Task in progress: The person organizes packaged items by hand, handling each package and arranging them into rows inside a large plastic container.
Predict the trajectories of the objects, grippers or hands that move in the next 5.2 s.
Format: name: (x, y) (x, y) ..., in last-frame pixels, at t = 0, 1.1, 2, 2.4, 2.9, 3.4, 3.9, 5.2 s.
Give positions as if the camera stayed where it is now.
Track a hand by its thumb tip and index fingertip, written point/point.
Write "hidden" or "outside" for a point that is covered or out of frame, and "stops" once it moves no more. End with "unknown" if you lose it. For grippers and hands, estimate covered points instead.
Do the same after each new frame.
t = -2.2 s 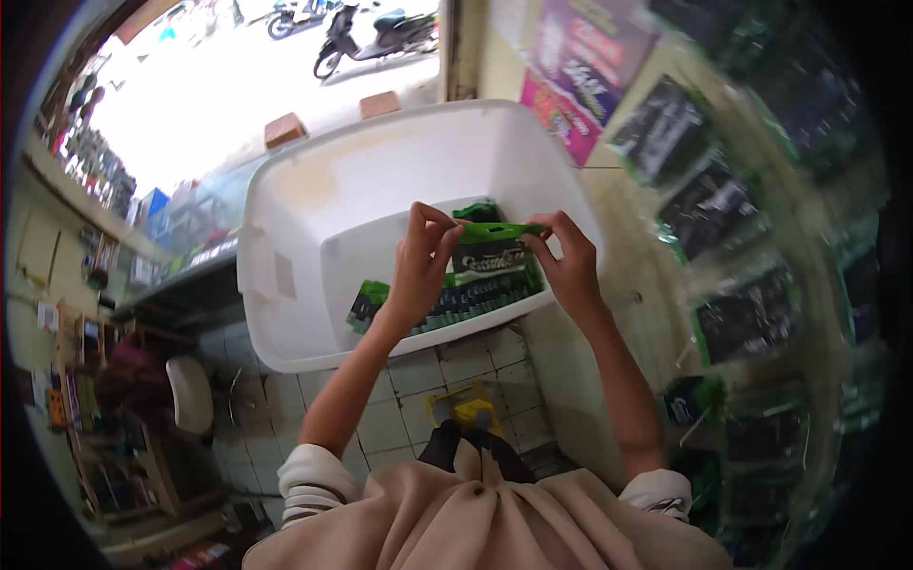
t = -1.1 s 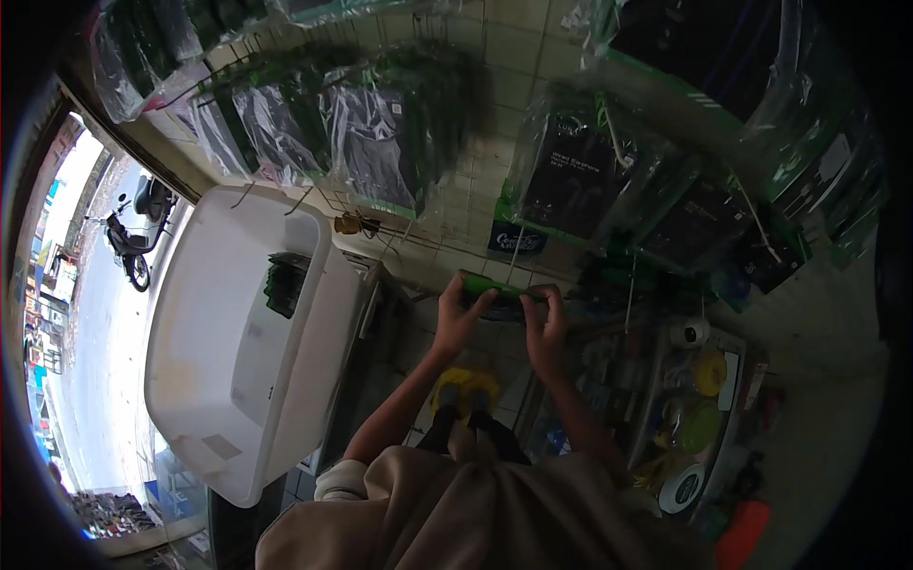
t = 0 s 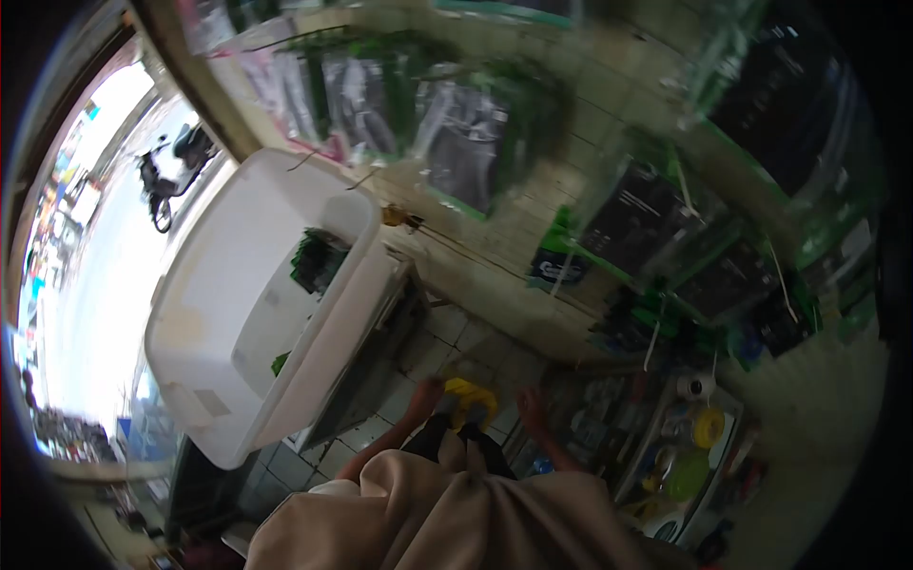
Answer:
green and black packet: hidden hidden (284, 325) (252, 288) (475, 339) (546, 319) (570, 278) (559, 261)
left hand: (446, 389)/(443, 383) (266, 322)/(269, 322) (272, 319)/(267, 319) (228, 288)/(223, 282) (461, 309)/(455, 301) (539, 295)/(535, 289) (558, 251)/(554, 239) (223, 354)/(227, 347)
right hand: (517, 397)/(518, 392) (273, 321)/(272, 319) (269, 315)/(264, 313) (248, 252)/(242, 248) (500, 329)/(502, 320) (576, 307)/(578, 303) (594, 270)/(617, 259) (289, 341)/(287, 340)

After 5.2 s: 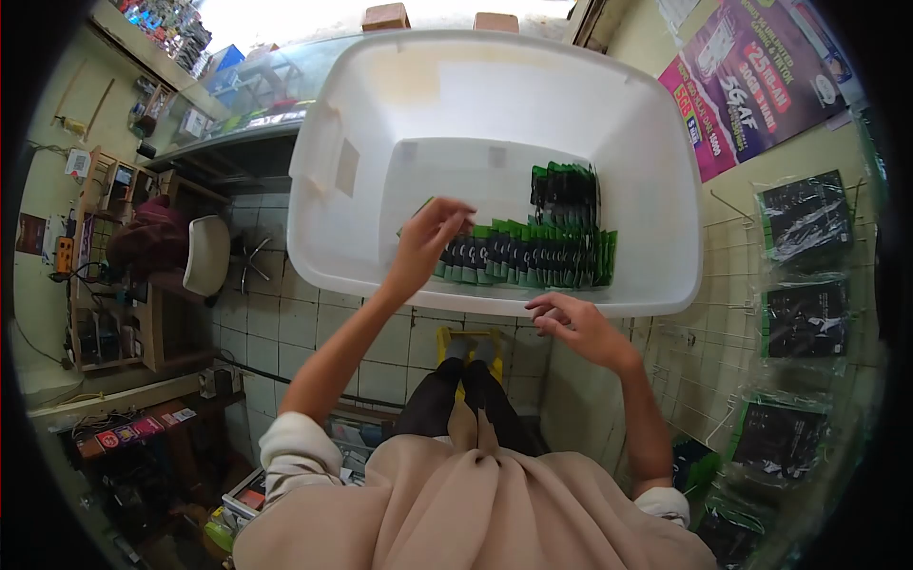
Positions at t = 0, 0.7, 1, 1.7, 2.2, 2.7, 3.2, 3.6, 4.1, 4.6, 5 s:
green and black packet: hidden (482, 252) (481, 248) (566, 220) (654, 457) (638, 493) (670, 480) (671, 471) stops
left hand: (460, 216)/(470, 214) (475, 232)/(474, 227) (481, 230)/(478, 221) (546, 188)/(543, 178) (665, 461)/(684, 440) (647, 489)/(665, 483) (685, 476)/(698, 467) (675, 467)/(689, 454) (367, 382)/(362, 376) (470, 271)/(481, 268) (483, 229)/(475, 212)
right hand: (544, 310)/(537, 297) (489, 235)/(485, 223) (491, 228)/(489, 219) (600, 212)/(603, 210) (656, 471)/(667, 466) (641, 513)/(646, 506) (676, 498)/(677, 499) (653, 499)/(657, 504) (520, 431)/(522, 430) (542, 238)/(539, 231) (496, 234)/(498, 219)

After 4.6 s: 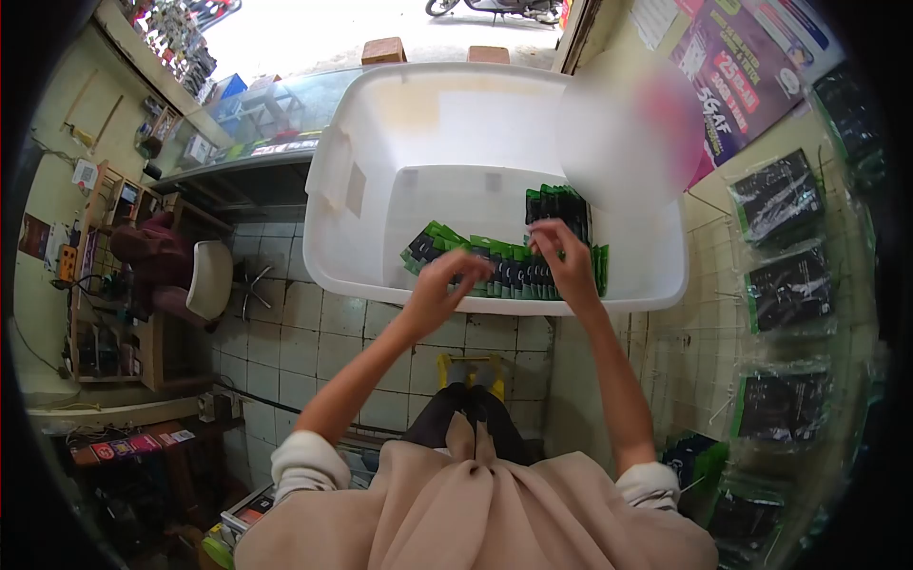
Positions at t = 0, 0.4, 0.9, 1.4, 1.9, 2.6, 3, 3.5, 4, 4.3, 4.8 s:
green and black packet: hidden (485, 261) (483, 269) (531, 224) (675, 374) (653, 494) (663, 492) (670, 481) (678, 472) stops
left hand: (475, 269)/(485, 266) (482, 248)/(474, 232) (479, 245)/(476, 240) (520, 202)/(514, 197) (686, 367)/(690, 355) (660, 491)/(672, 481) (675, 488)/(682, 480) (679, 475)/(684, 465) (683, 461)/(697, 446) (504, 414)/(509, 402) (447, 337)/(448, 328)
right hand: (538, 237)/(535, 232) (495, 252)/(496, 238) (493, 244)/(492, 239) (548, 213)/(553, 205) (691, 386)/(700, 385) (656, 512)/(660, 511) (670, 504)/(674, 504) (677, 494)/(679, 495) (677, 498)/(685, 508) (546, 458)/(550, 454) (540, 320)/(535, 314)

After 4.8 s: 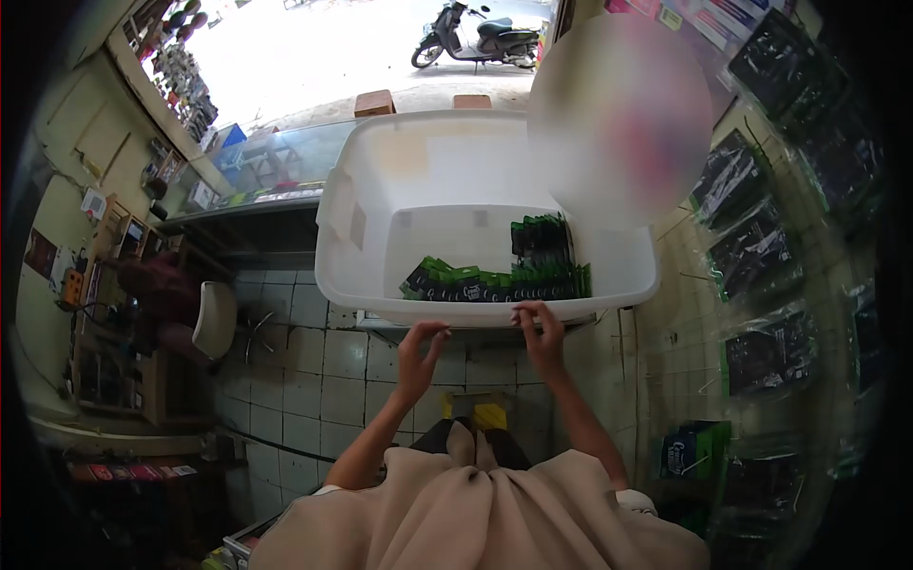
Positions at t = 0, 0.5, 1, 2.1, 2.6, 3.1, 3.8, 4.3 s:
green and black packet: hidden (475, 280) (470, 294) (676, 365) (681, 397) (684, 399) (697, 380) (703, 369)
left hand: (443, 332)/(444, 325) (477, 253)/(470, 248) (460, 280)/(455, 269) (680, 359)/(687, 333) (689, 383)/(694, 361) (691, 386)/(697, 363) (698, 374)/(705, 356) (580, 372)/(588, 358)
right hand: (522, 311)/(518, 307) (488, 264)/(489, 256) (474, 278)/(468, 264) (696, 378)/(703, 376) (698, 404)/(704, 402) (699, 407)/(706, 406) (714, 391)/(732, 400) (589, 378)/(613, 368)

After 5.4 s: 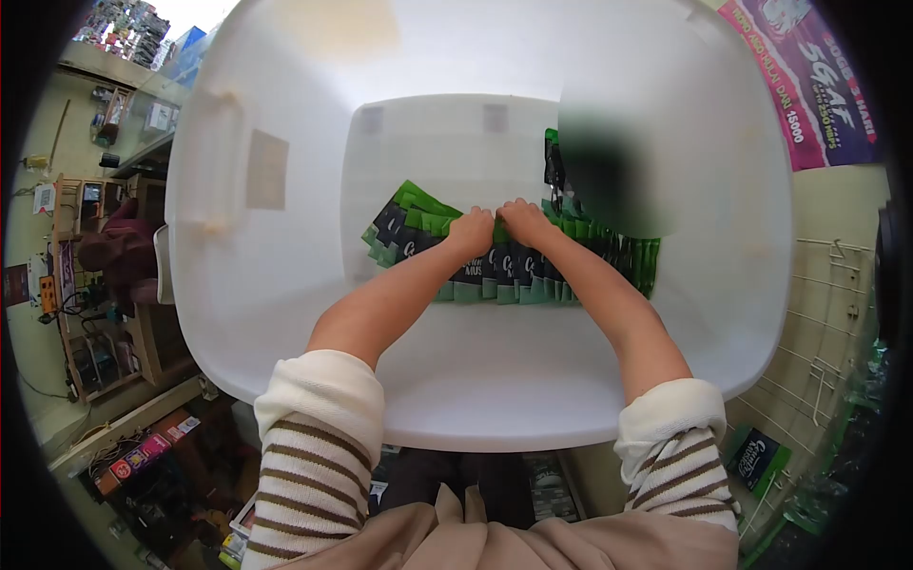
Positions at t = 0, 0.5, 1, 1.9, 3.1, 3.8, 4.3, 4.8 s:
green and black packet: (482, 256) (495, 260) outside (725, 507) (757, 472) (757, 472) (757, 472) hidden
green and black packet: hidden hidden hidden hidden (502, 289) (483, 250) (646, 345) (714, 556)

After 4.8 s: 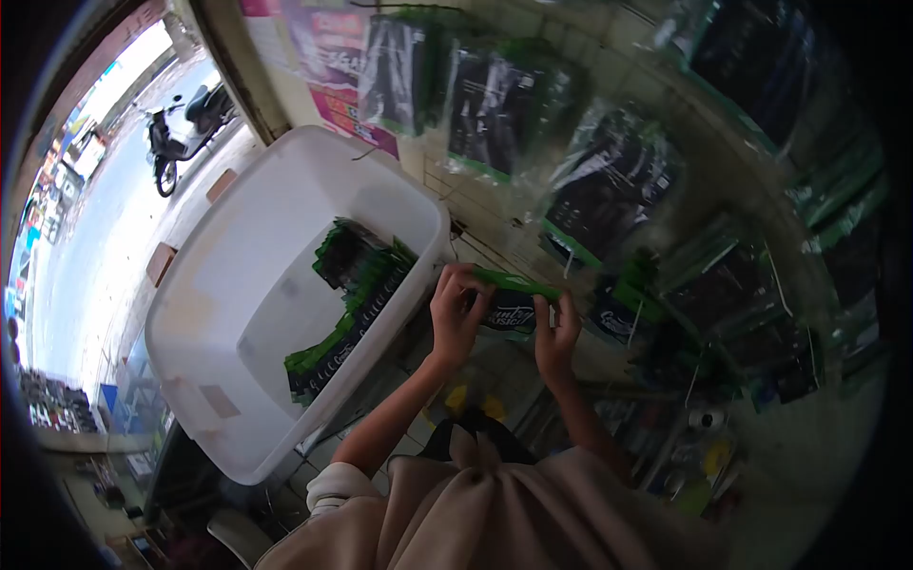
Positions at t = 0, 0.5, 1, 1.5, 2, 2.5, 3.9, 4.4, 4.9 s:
green and black packet: (509, 304) (553, 288) (555, 259) (557, 234) (557, 234) (557, 234) hidden hidden hidden
green and black packet: hidden hidden hidden hidden (336, 352) (321, 348) (556, 278) (558, 245) (558, 245)
left hand: (484, 288)/(471, 275) (539, 270)/(537, 257) (523, 280)/(519, 251) (292, 328)/(279, 313) (327, 356)/(314, 344) (319, 346)/(312, 341) (541, 262)/(537, 252) (479, 313)/(476, 292) (288, 329)/(280, 319)
right hand: (536, 298)/(539, 292) (572, 285)/(575, 279) (553, 300)/(582, 289) (311, 311)/(305, 289) (343, 341)/(326, 333) (318, 334)/(313, 332) (582, 277)/(587, 272) (511, 325)/(536, 310) (282, 311)/(272, 291)

